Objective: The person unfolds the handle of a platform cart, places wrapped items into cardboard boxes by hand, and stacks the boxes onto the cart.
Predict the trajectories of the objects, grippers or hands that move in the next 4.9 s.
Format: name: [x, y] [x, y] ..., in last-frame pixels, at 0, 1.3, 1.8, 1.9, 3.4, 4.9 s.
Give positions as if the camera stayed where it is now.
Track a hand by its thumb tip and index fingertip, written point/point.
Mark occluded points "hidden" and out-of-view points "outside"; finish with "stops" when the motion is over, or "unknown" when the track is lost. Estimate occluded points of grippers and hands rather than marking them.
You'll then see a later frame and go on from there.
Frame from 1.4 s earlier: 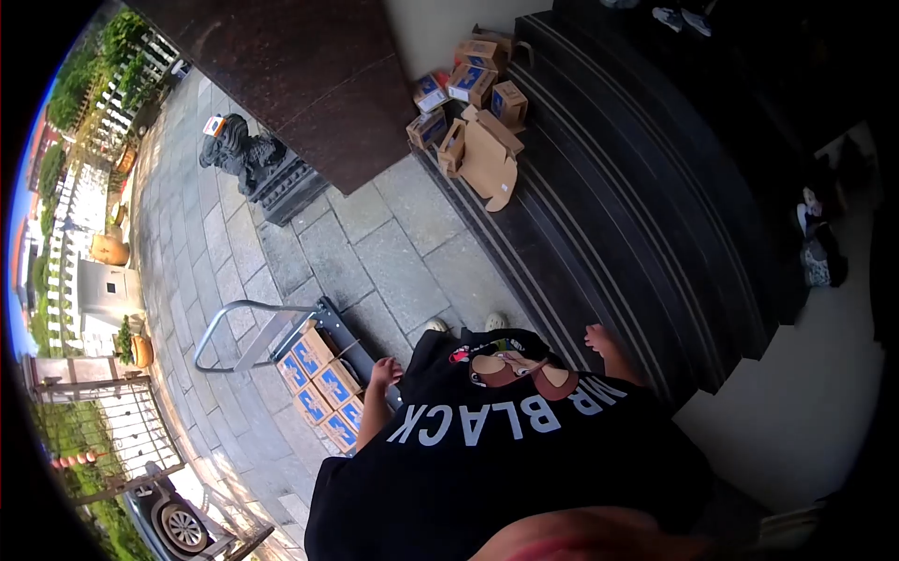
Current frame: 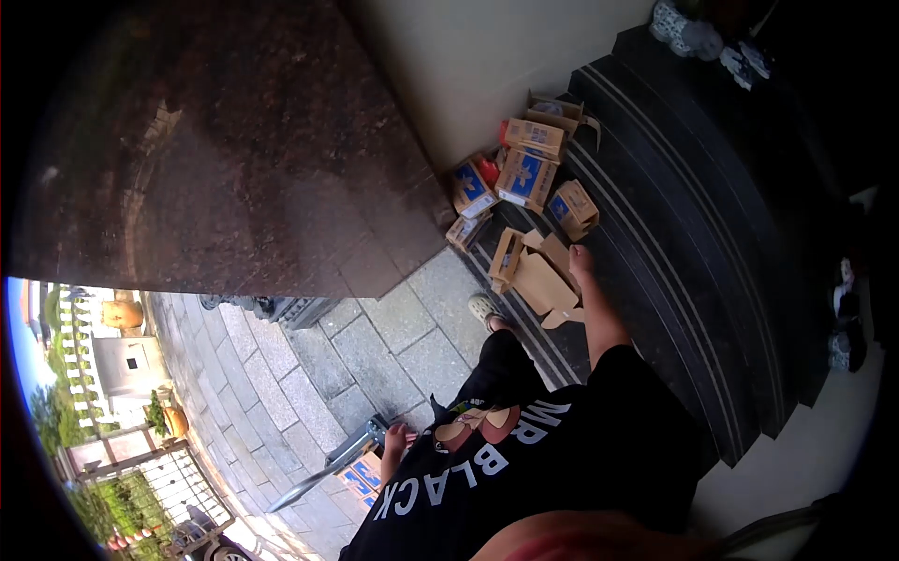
cardboard box with grey wrapped item: [525, 180] [502, 216] [383, 338] [376, 381] outside [441, 538]
left hand: [404, 422]/[406, 420] [413, 323]/[407, 322] [383, 361]/[387, 358] [373, 405]/[372, 397] outside [440, 548]/[444, 545]
right hand: [569, 243]/[570, 249] [502, 241]/[507, 242] [412, 374]/[402, 357] [393, 395]/[373, 371] outside [425, 512]/[433, 505]

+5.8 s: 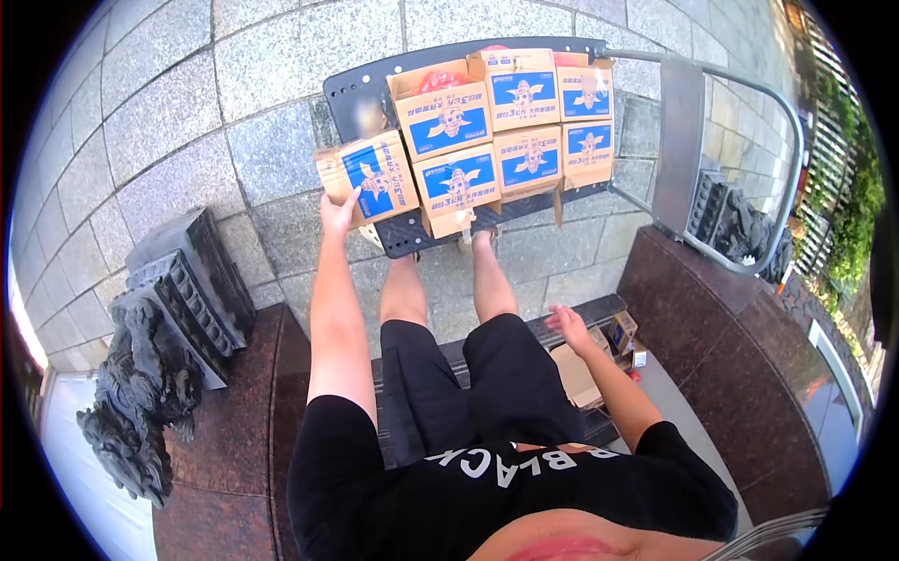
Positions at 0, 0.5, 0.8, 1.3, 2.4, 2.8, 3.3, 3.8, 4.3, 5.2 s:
cardboard box with grey wrapped item: [369, 180] [358, 148] [358, 143] [371, 137] stops
left hand: [357, 188]/[335, 186] [331, 160]/[327, 165] [342, 150]/[325, 156] [401, 152]/[398, 149] [415, 328]/[402, 314] [429, 421]/[430, 411] [452, 403]/[448, 393] [626, 372]/[620, 366] [632, 358]/[627, 357] [683, 357]/[680, 350]
right hand: [558, 305]/[548, 310] [558, 310]/[548, 315] [555, 310]/[545, 315] [559, 311]/[548, 316] [611, 316]/[597, 319] [611, 378]/[598, 374] [581, 429]/[568, 427] [536, 439]/[526, 438] [602, 429]/[597, 427] [643, 388]/[637, 387]

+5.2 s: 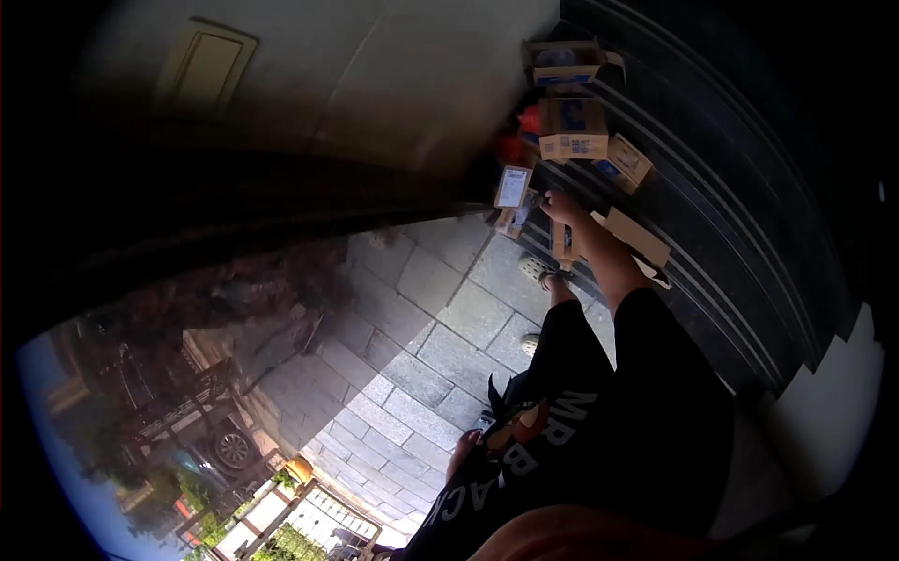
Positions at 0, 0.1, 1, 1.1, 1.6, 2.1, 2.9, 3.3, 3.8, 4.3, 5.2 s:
cardboard box with white label: [514, 180] [514, 180] [514, 171] [518, 180] [514, 392] [497, 453] [537, 535] outside outside outside outside
item wrapped in red plastic: [510, 149] [510, 149] [514, 147] [513, 160] [507, 388] [494, 444] [540, 513] [518, 556] outside outside outside
left hand: [486, 430]/[487, 426] [462, 416]/[468, 416] [460, 428]/[464, 426] [464, 419]/[469, 418] [472, 439]/[459, 421] [470, 484]/[477, 477] outside/[524, 555] outside outside outside outside
right hand: [541, 204]/[549, 195] [532, 190]/[538, 183] [512, 175]/[519, 174] [524, 194]/[528, 191] [564, 419]/[557, 417] [539, 480]/[527, 481] [546, 538]/[537, 537] outside outside outside outside

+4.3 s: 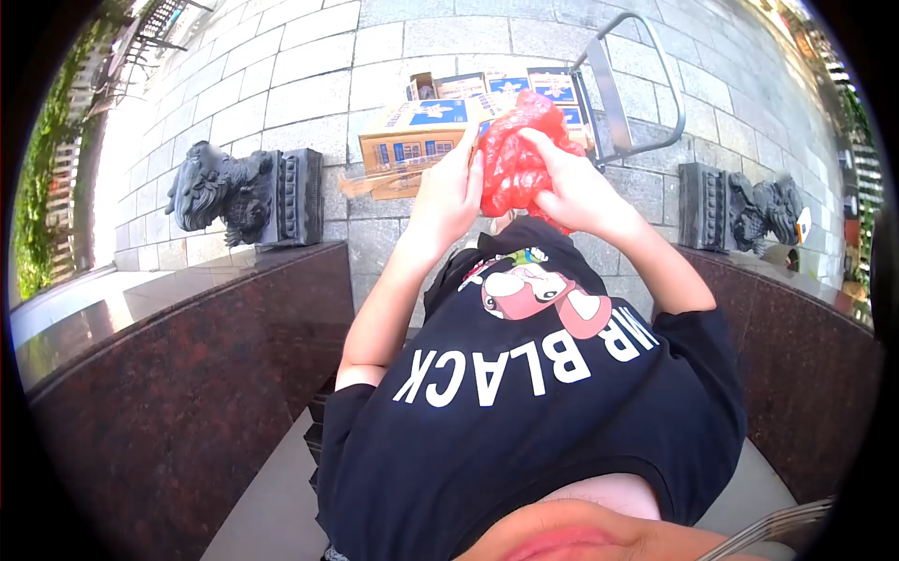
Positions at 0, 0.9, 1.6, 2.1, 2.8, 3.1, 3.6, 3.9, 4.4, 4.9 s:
cardboard box with white label: [419, 146] [374, 52] [407, 36] [474, 54] [404, 56] [386, 89] [420, 149] [422, 145] [432, 139] [426, 127]
item wrapped in red plastic: [523, 157] [463, 115] [468, 79] [472, 49] [420, 46] [388, 83] [422, 146] [426, 140] [434, 135] [423, 127]
left hand: [479, 157]/[474, 125] [428, 113]/[446, 66] [444, 85]/[470, 49] [407, 50]/[414, 26] [380, 44]/[394, 25] [345, 74]/[361, 65] [378, 133]/[373, 122] [355, 223]/[353, 220] [350, 240]/[352, 240] [350, 192]/[346, 192]
right hand: [546, 185]/[528, 131] [434, 89]/[423, 82] [419, 55]/[416, 49] [461, 93]/[459, 66] [436, 94]/[431, 66] [464, 96]/[482, 70] [446, 151]/[446, 153] [445, 148]/[446, 150] [449, 150]/[453, 152] [425, 155]/[452, 139]

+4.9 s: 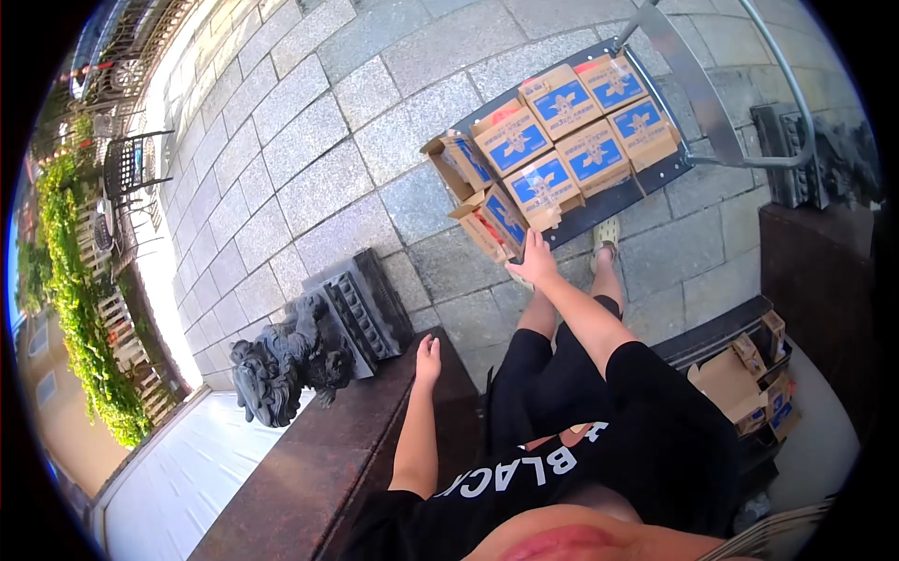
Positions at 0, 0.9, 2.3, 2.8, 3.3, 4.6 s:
cardboard box with white label: [494, 224] [504, 225] [496, 217] [497, 229] [475, 272] [500, 221]
item wrapped in red plastic: [490, 226] [507, 219] [490, 214] [484, 243] [478, 273] [499, 223]
left hand: [437, 340]/[432, 335] [462, 222]/[459, 219] [503, 226]/[484, 232] [494, 247]/[491, 244] [466, 294]/[472, 280] [479, 230]/[488, 218]
right hand: [509, 266]/[533, 228] [521, 226]/[524, 226] [641, 392]/[639, 392] [631, 356]/[632, 353] [516, 232]/[516, 226] [595, 242]/[594, 233]

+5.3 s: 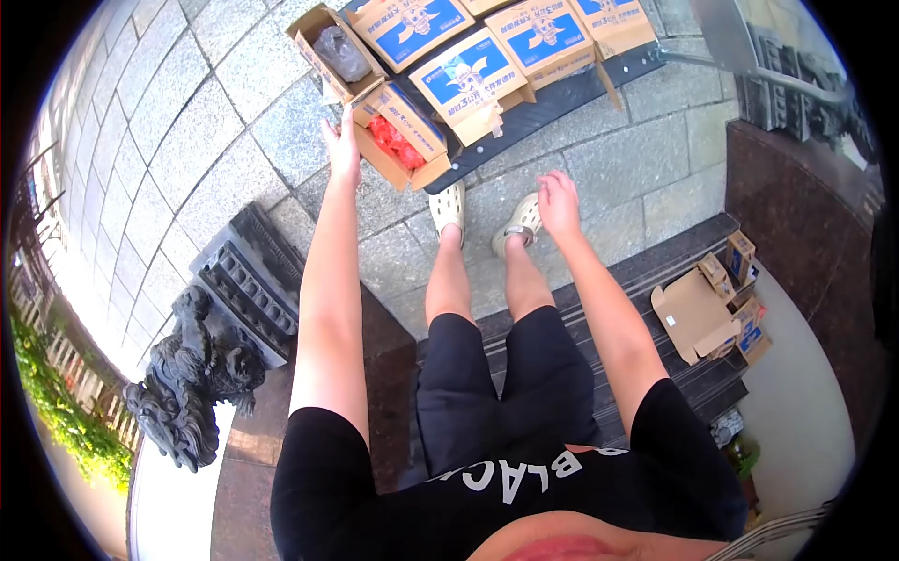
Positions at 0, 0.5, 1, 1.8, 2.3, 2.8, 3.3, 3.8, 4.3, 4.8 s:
item wrapped in red plastic: [395, 142] [404, 141] [405, 139] [413, 139] [404, 137] [404, 141] [404, 141] [404, 141] hidden hidden
left hand: [348, 111]/[326, 120] [371, 123]/[354, 103] [369, 121]/[357, 108] [392, 131]/[394, 130] [385, 119]/[378, 124] [335, 186]/[334, 188] unknown
right hand: [545, 188]/[543, 181] [533, 204]/[532, 202] [515, 138]/[531, 123] [499, 80]/[512, 59] [515, 61]/[520, 54] [541, 76]/[541, 76] [670, 284]/[648, 284] [669, 426]/[656, 415] [600, 442]/[589, 433] [735, 414]/[729, 410]

